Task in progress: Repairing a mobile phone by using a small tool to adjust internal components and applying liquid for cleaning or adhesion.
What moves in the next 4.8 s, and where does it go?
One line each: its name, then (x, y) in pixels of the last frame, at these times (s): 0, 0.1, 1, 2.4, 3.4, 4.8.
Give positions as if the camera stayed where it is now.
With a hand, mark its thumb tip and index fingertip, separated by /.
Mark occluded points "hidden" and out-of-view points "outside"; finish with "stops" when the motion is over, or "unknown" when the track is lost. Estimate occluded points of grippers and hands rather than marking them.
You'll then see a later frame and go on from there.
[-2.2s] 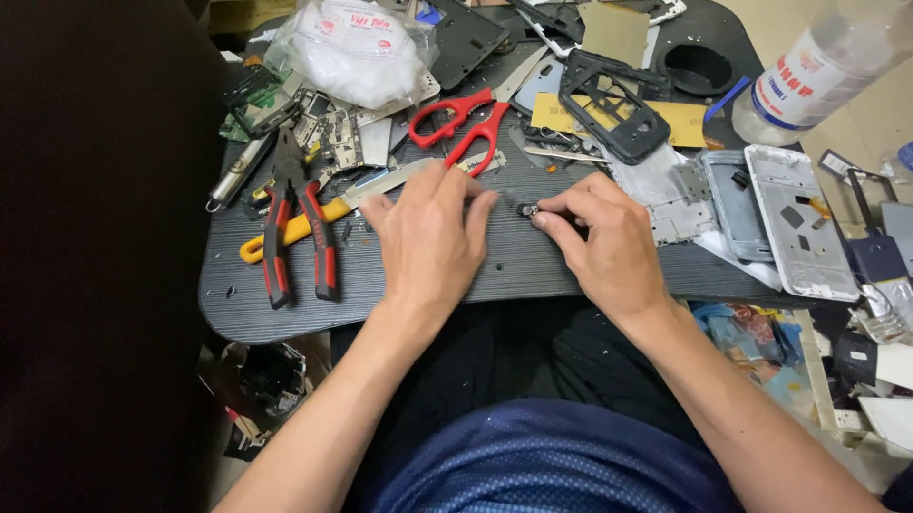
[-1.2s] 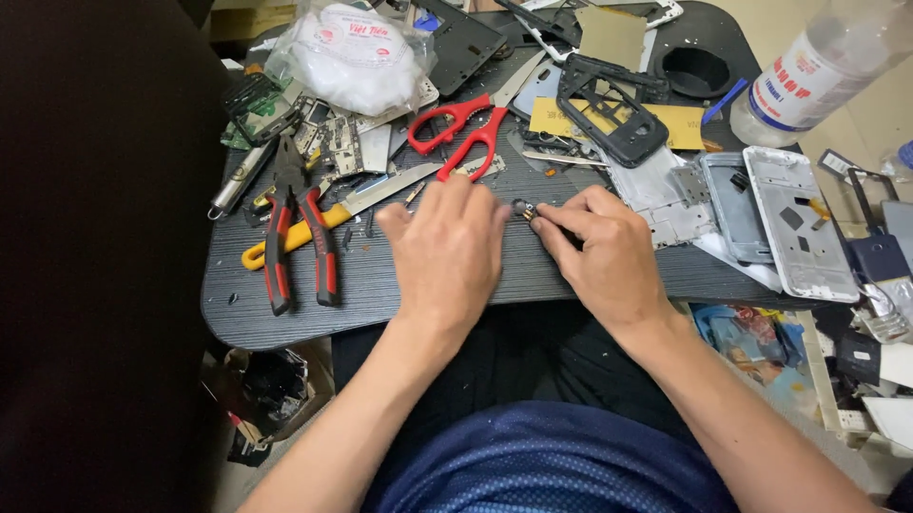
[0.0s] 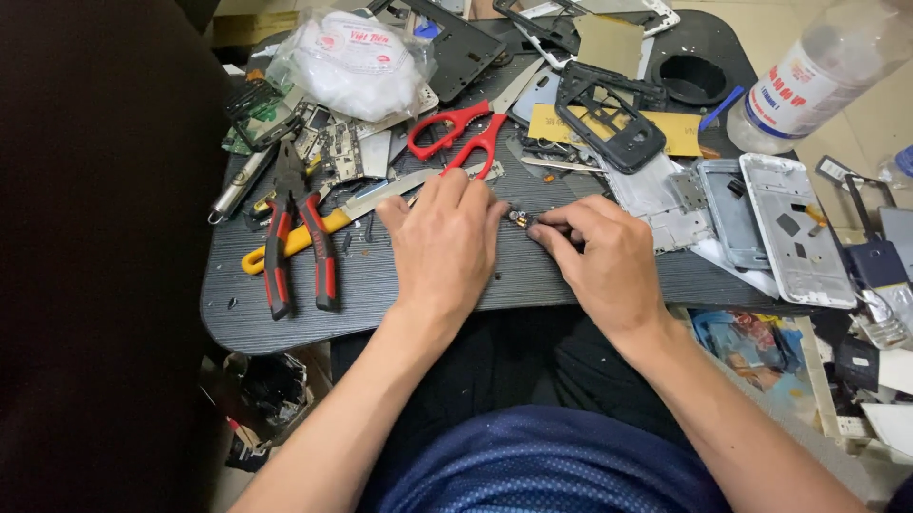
thin metal tweezers: hidden hidden hidden (490, 223) (488, 222) (484, 192)
left hand: (499, 202)/(484, 207) (513, 215)/(496, 221) (511, 206)/(490, 213) (497, 231)/(487, 225) (494, 233)/(487, 224) (490, 204)/(481, 191)
right hand: (536, 227)/(540, 215) (537, 224)/(540, 215) (536, 223)/(542, 215) (534, 227)/(535, 217) (538, 225)/(530, 217) (555, 205)/(536, 195)

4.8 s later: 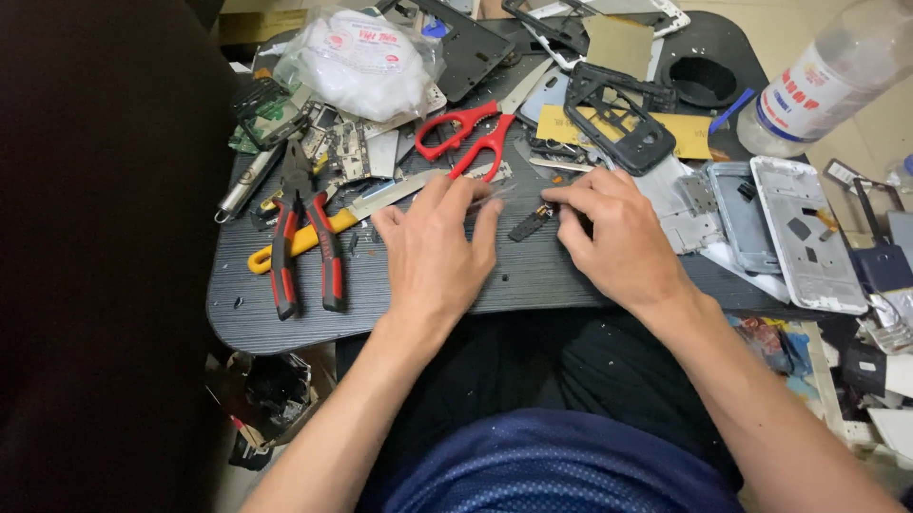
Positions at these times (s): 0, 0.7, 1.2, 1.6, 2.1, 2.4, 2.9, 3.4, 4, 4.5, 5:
small black circuit board with gold contacts: (531, 222) (528, 219) (520, 200) (521, 198) (529, 214) (531, 212) (519, 215) stops
thin metal tweezers: (492, 194) hidden hidden hidden hidden hidden (507, 221) (508, 212) stops
left hand: (499, 206)/(490, 192) (513, 221)/(501, 235) (518, 216)/(505, 228) (517, 216)/(499, 230) (522, 201)/(509, 211) (510, 208)/(498, 219) (495, 219)/(493, 232) (505, 220)/(491, 234) (508, 220)/(494, 236) (508, 222)/(492, 223) (507, 211)/(494, 230)
right hand: (564, 207)/(544, 197) (550, 220)/(541, 211) (544, 222)/(545, 216) (535, 220)/(545, 212) (535, 217)/(541, 214) (551, 215)/(538, 197) (538, 217)/(532, 207) stops

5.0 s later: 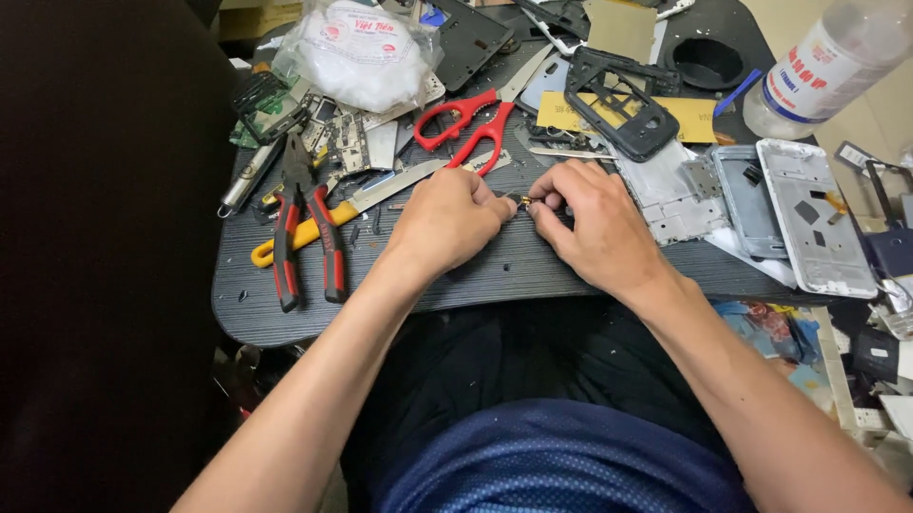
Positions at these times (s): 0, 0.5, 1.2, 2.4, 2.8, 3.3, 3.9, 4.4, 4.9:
thin metal tweezers: (511, 202) (512, 202) hidden (493, 211) (500, 211) (506, 203) (511, 194) (493, 209) (488, 211)
left hand: (506, 200)/(495, 220) (514, 212)/(494, 217) (507, 202)/(494, 221) (500, 221)/(489, 207) (503, 223)/(493, 217) (498, 207)/(494, 216) (498, 196)/(494, 200) (484, 223)/(490, 208) (486, 212)/(485, 208)

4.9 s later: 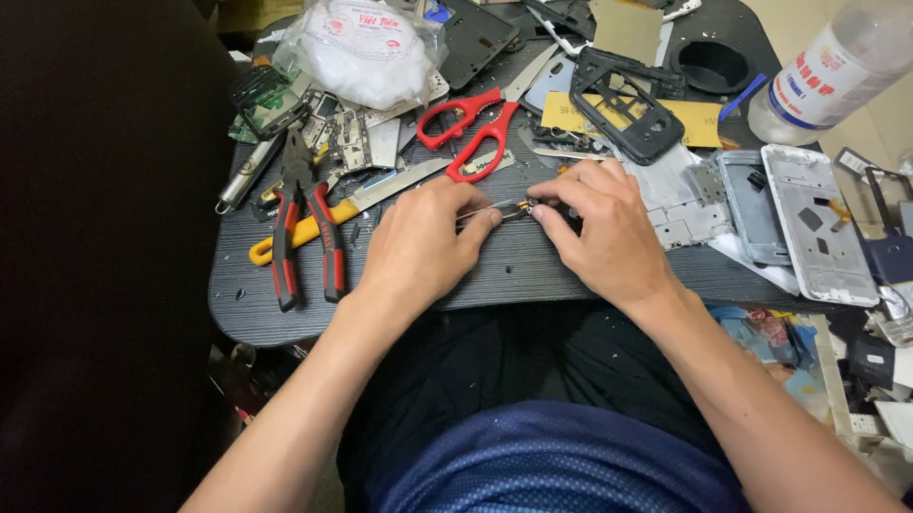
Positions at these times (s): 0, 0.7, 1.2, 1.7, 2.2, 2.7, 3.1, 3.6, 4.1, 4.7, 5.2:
thin metal tweezers: (491, 212) (484, 209) (484, 211) (506, 206) (508, 205) (508, 204) (494, 186) (506, 185) (499, 179) (487, 197) (500, 194)
left hand: (489, 214)/(488, 210) (503, 203)/(494, 208) (498, 207)/(485, 211) (500, 212)/(488, 216) (497, 211)/(489, 212) (499, 211)/(488, 214) (495, 197)/(481, 189) (508, 195)/(500, 184) (495, 185)/(487, 180) (503, 197)/(497, 196) (495, 192)/(481, 197)
right hand: (538, 207)/(528, 193) (542, 207)/(532, 197) (540, 208)/(532, 197) (541, 206)/(534, 199) (539, 206)/(538, 202) (537, 206)/(536, 204) (587, 184)/(587, 177) (581, 218)/(575, 210) (555, 189)/(548, 177) (537, 201)/(536, 192) (528, 206)/(536, 195)

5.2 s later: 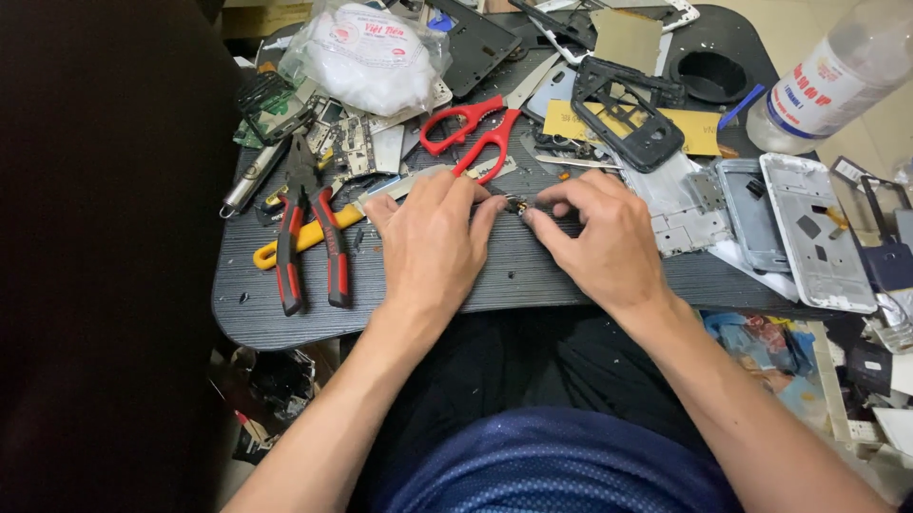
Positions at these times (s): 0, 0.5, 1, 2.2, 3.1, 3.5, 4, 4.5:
left hand: (499, 198)/(484, 202) (509, 206)/(491, 211) (507, 210)/(489, 219) (506, 208)/(490, 218) (507, 208)/(490, 218) (508, 207)/(488, 218) (505, 207)/(486, 215) (508, 218)/(489, 226)

